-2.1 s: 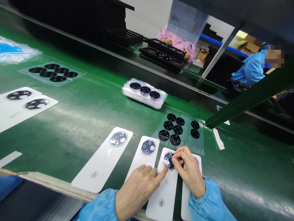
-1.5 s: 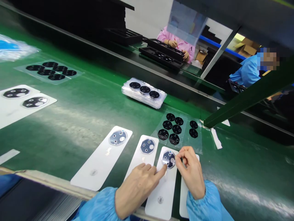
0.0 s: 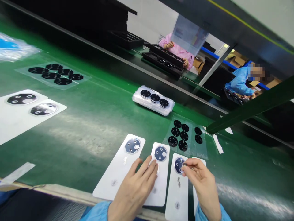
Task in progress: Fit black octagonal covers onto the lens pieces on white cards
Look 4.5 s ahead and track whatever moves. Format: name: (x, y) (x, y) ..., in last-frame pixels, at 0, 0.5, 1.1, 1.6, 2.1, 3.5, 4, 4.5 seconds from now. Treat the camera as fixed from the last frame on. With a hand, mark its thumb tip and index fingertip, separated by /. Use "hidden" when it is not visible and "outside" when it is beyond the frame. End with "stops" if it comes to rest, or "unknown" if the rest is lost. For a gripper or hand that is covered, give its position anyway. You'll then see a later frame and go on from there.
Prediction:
small dark adhesive wad: (183, 164) (160, 157) (159, 156) (161, 154) (164, 160) (156, 151) (146, 149) (131, 147)
left hand: (152, 174)/(159, 166) (154, 176)/(159, 167) (153, 176)/(159, 167) (153, 174)/(159, 167) (152, 174)/(159, 167) (155, 176)/(159, 169) (130, 177)/(140, 167) (120, 173)/(131, 164)
right hand: (184, 166)/(184, 163) (166, 157)/(160, 159) (163, 154)/(162, 159) (165, 153)/(164, 157) (167, 159)/(164, 164) (162, 148)/(161, 153) (147, 151)/(147, 149) (135, 147)/(131, 148)

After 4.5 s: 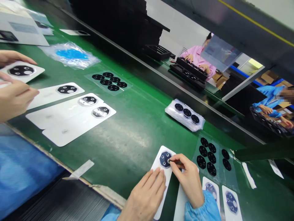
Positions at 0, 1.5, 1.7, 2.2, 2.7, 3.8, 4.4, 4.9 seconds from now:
small dark adhesive wad: (169, 161) (169, 159) (164, 156) (165, 154) (162, 154) hidden hidden (200, 150)
right hand: (173, 162)/(170, 162) (172, 158)/(171, 162) (170, 156)/(167, 159) (169, 153)/(167, 156) (166, 153)/(164, 158) unknown

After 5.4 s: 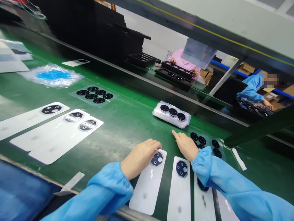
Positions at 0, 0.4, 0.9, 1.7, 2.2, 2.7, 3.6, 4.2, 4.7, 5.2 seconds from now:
white phone back card: (180, 190) (180, 190) (180, 190) (182, 193) (181, 194) (182, 195) (183, 196) (188, 194) (183, 191) (183, 191)
blue protective film: (157, 158) (157, 158) (157, 158) (157, 158) (157, 158) (157, 158) (160, 159) (163, 155) (166, 148) (191, 199)
blue protective film: (182, 169) (182, 169) (182, 169) (182, 169) (182, 169) (182, 169) (182, 175) (187, 170) (188, 163) (221, 168)
left hand: (155, 150)/(159, 153) (160, 146)/(159, 153) (159, 146)/(161, 153) (161, 149)/(160, 152) (158, 152)/(159, 158) (157, 154)/(159, 160) (154, 161)/(157, 166) (160, 155)/(157, 157) (164, 153)/(163, 156) (189, 203)/(189, 208)
right hand: (179, 140)/(173, 137) (187, 157)/(187, 161) (185, 158)/(185, 161) (185, 159)/(183, 163) (186, 166)/(182, 169) (187, 166)/(182, 169) (190, 181)/(182, 175) (193, 178)/(186, 172) (195, 167)/(191, 166) (224, 164)/(228, 170)

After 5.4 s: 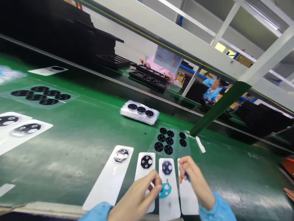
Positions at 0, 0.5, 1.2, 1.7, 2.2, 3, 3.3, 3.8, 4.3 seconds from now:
blue protective film: (165, 190) (196, 167) hidden hidden hidden (194, 189) (199, 187) hidden hidden
blue protective film: (187, 176) (196, 167) hidden hidden hidden (195, 189) (200, 187) hidden hidden
blue protective film: (167, 168) (167, 168) (167, 168) (167, 168) (168, 168) (191, 189) (199, 187) hidden hidden
left hand: (162, 183)/(158, 192) (165, 156)/(169, 158) (167, 158)/(172, 162) (166, 158)/(167, 160) (167, 159)/(168, 166) (185, 186)/(188, 192) (183, 158)/(186, 162) (183, 159)/(186, 162) (186, 160)/(184, 160)
right hand: (183, 161)/(180, 164) (190, 164)/(189, 166) (177, 182)/(168, 180) (174, 183)/(168, 179) (176, 186)/(167, 179) (192, 191)/(182, 181) (191, 183)/(189, 179) (187, 184)/(184, 176) (187, 184)/(184, 176)

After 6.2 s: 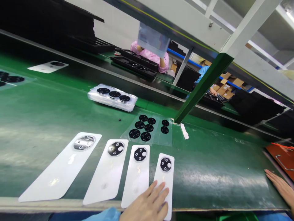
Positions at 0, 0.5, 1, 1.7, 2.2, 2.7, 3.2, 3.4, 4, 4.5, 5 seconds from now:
white phone back card: (163, 185) (133, 184) (92, 182) (78, 179) (82, 179) (81, 175) (78, 174) (79, 174) (80, 153) (79, 148) (73, 152)

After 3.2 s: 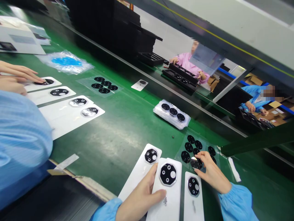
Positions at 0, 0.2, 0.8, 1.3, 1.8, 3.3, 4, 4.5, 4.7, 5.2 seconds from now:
white phone back card: (165, 196) (165, 196) (161, 171) (160, 166) (158, 170) (159, 174) (159, 174) (165, 164) (165, 162) (164, 158)
left hand: (169, 193)/(171, 163) (170, 192)/(170, 162) (158, 162)/(151, 148) (156, 157)/(150, 146) (161, 159)/(157, 145) (164, 164)/(164, 144) (164, 163)/(164, 144) (162, 154)/(161, 144) (160, 153)/(160, 146) (159, 151)/(161, 145)

